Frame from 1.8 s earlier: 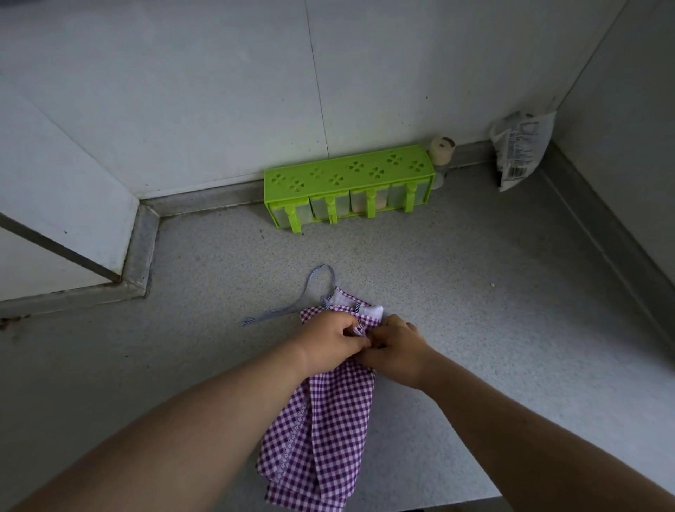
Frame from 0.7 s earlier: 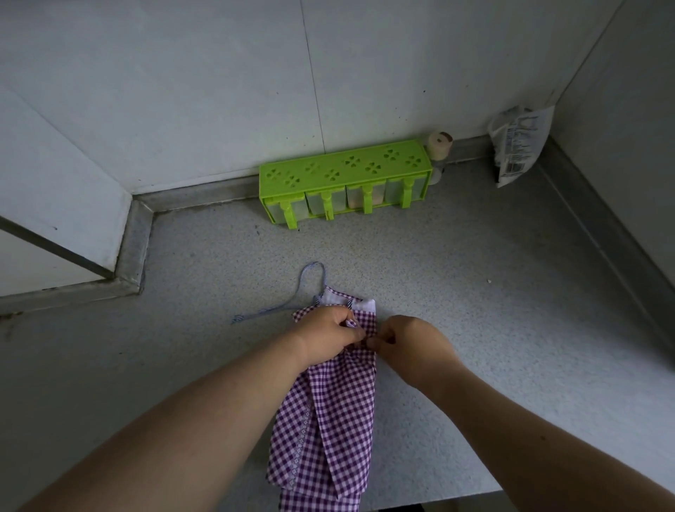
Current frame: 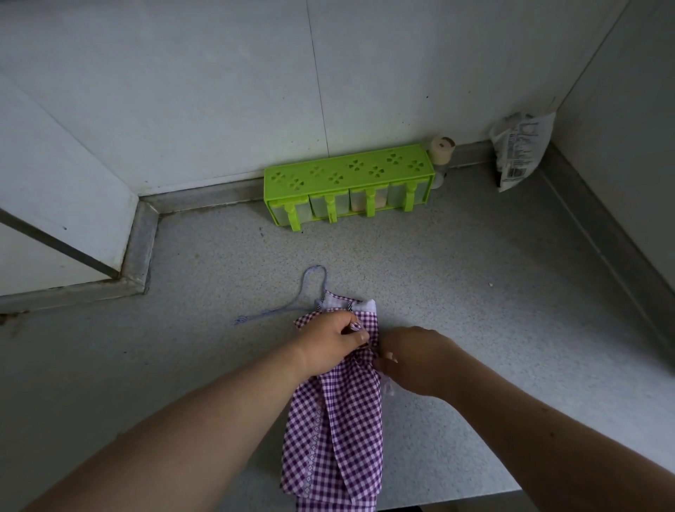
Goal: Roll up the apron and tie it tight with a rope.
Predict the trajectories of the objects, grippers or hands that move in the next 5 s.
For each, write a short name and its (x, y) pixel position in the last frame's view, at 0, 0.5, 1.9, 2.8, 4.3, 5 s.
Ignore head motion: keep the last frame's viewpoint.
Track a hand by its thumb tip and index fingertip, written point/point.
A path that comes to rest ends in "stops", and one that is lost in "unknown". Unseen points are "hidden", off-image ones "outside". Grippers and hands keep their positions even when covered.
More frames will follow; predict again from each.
left hand: (367, 330)/(362, 340) (364, 327)/(354, 340) (362, 333)/(365, 332) (363, 343)/(358, 332) (365, 337)/(374, 339) (356, 338)/(353, 341)
right hand: (372, 354)/(381, 364) (378, 353)/(378, 366) (374, 335)/(366, 343) (371, 334)/(361, 333) (377, 353)/(380, 355) (368, 375)/(371, 374)

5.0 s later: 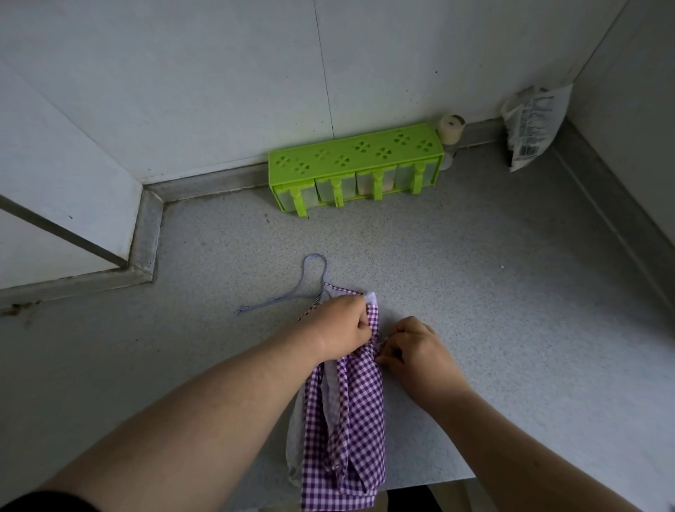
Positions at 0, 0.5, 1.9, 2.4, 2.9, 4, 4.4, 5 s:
purple checkered apron: (343, 399) (343, 398) (330, 444) outside outside (205, 463) (158, 477) (166, 452)
left hand: (367, 323)/(363, 326) (315, 292)/(317, 313) (275, 300)/(275, 329) (164, 336)/(186, 361) (138, 335)/(172, 351) (60, 258)/(37, 262) (64, 270)/(66, 272) (115, 293)/(93, 321)
right hand: (379, 359)/(381, 358) (374, 301)/(367, 300) (334, 300)/(321, 319) (274, 338)/(260, 349) (232, 322)/(237, 336) (202, 255)/(172, 251) (91, 318)/(86, 300) (96, 289)/(93, 305)

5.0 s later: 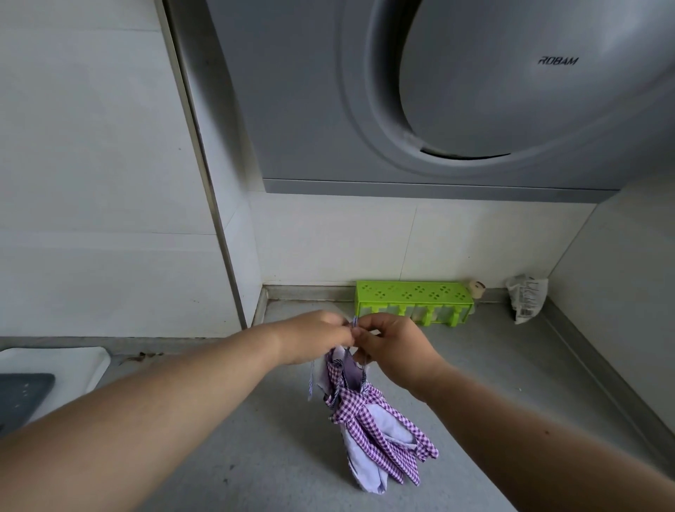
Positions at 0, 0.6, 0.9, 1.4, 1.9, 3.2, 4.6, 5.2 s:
purple checkered apron: (372, 422) (372, 425) (373, 425) (376, 426) (376, 429) (378, 440) (370, 444) (368, 444)
left hand: (353, 333)/(349, 343) (354, 344)/(341, 352) (354, 346)/(343, 353) (345, 349)/(343, 350) (327, 341)/(351, 347) (341, 364)/(348, 357) (328, 367)/(327, 372) (328, 363)/(322, 374)
right hand: (353, 328)/(349, 335) (355, 356)/(356, 330) (366, 355)/(358, 360) (370, 325)/(359, 341) (363, 337)/(357, 354) (356, 337)/(358, 346) (336, 358)/(336, 366) (339, 361)/(332, 361)

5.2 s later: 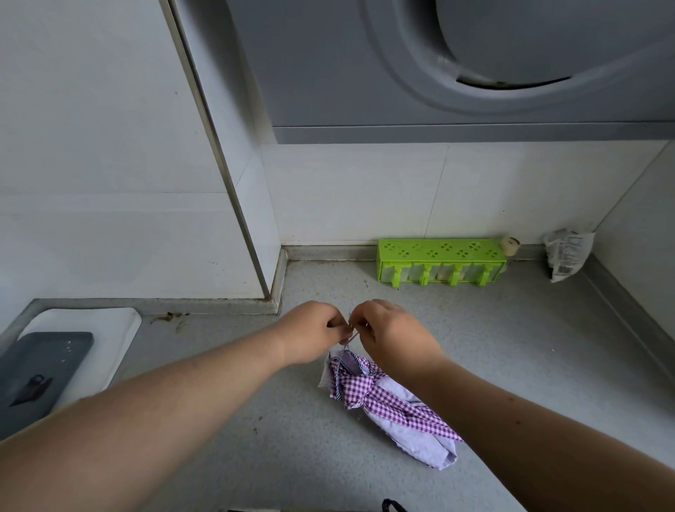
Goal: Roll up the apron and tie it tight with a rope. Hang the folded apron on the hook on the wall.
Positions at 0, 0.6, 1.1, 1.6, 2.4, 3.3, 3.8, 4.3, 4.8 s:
purple checkered apron: (392, 405) (390, 407) (387, 409) (385, 410) (376, 412) (367, 405) (372, 394) (373, 372) (433, 377)
left hand: (350, 325)/(344, 336) (344, 328)/(344, 335) (344, 327)/(340, 339) (342, 324)/(344, 339) (296, 311)/(296, 326) (324, 356)/(317, 345) (328, 321)/(332, 307) (367, 276)/(371, 265) (387, 246)/(410, 229)
right hand: (361, 323)/(353, 323) (356, 333)/(352, 339) (355, 332)/(345, 337) (348, 334)/(352, 333) (324, 344)/(333, 350) (323, 333)/(326, 340) (342, 299)/(347, 311) (355, 294)/(354, 313) (411, 217)/(418, 251)

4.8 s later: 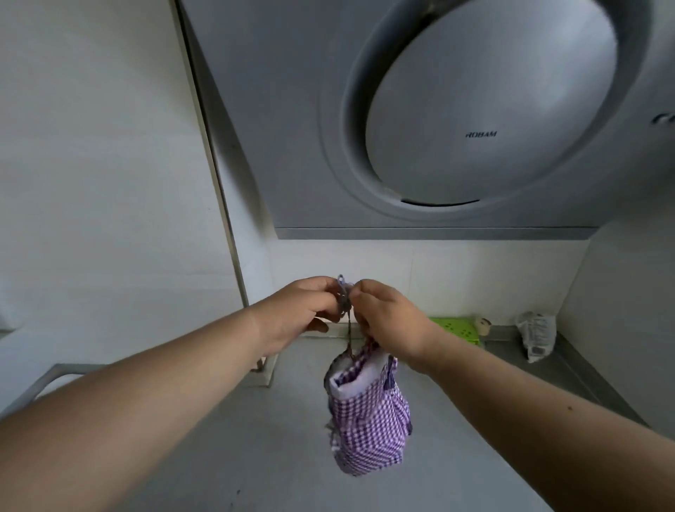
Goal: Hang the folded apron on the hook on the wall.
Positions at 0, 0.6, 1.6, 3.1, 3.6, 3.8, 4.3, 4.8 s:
purple checkered apron: (368, 412) (443, 359) (303, 270) outside outside outside outside outside
left hand: (339, 311)/(355, 299) (402, 246)/(391, 252) (222, 56)/(211, 62) outside outside outside outside outside
right hand: (350, 290)/(354, 313) (411, 234)/(412, 249) (263, 85)/(261, 97) outside outside outside outside outside

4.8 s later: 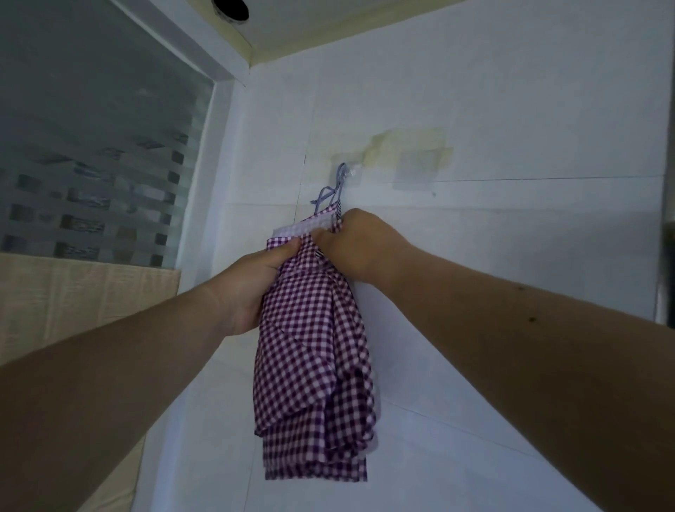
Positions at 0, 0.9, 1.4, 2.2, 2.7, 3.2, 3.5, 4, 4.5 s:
purple checkered apron: (312, 340) (320, 340) (310, 340) (298, 338) (292, 334) (296, 332) (295, 334) (292, 337) (306, 336)
left hand: (304, 240)/(318, 259) (309, 285)/(316, 295) (303, 279)/(307, 289) (291, 346)/(293, 343) (283, 343)/(287, 340) (287, 342)/(292, 339) (288, 344)/(296, 346) (281, 344)/(288, 347) (284, 351)/(273, 361)
right hand: (319, 228)/(333, 250) (320, 263)/(334, 286) (322, 262)/(336, 286) (300, 339)/(311, 346) (351, 207)/(328, 204) (355, 204)/(341, 204) (320, 238)/(332, 267) (290, 352)/(294, 365) (313, 370)/(336, 375)

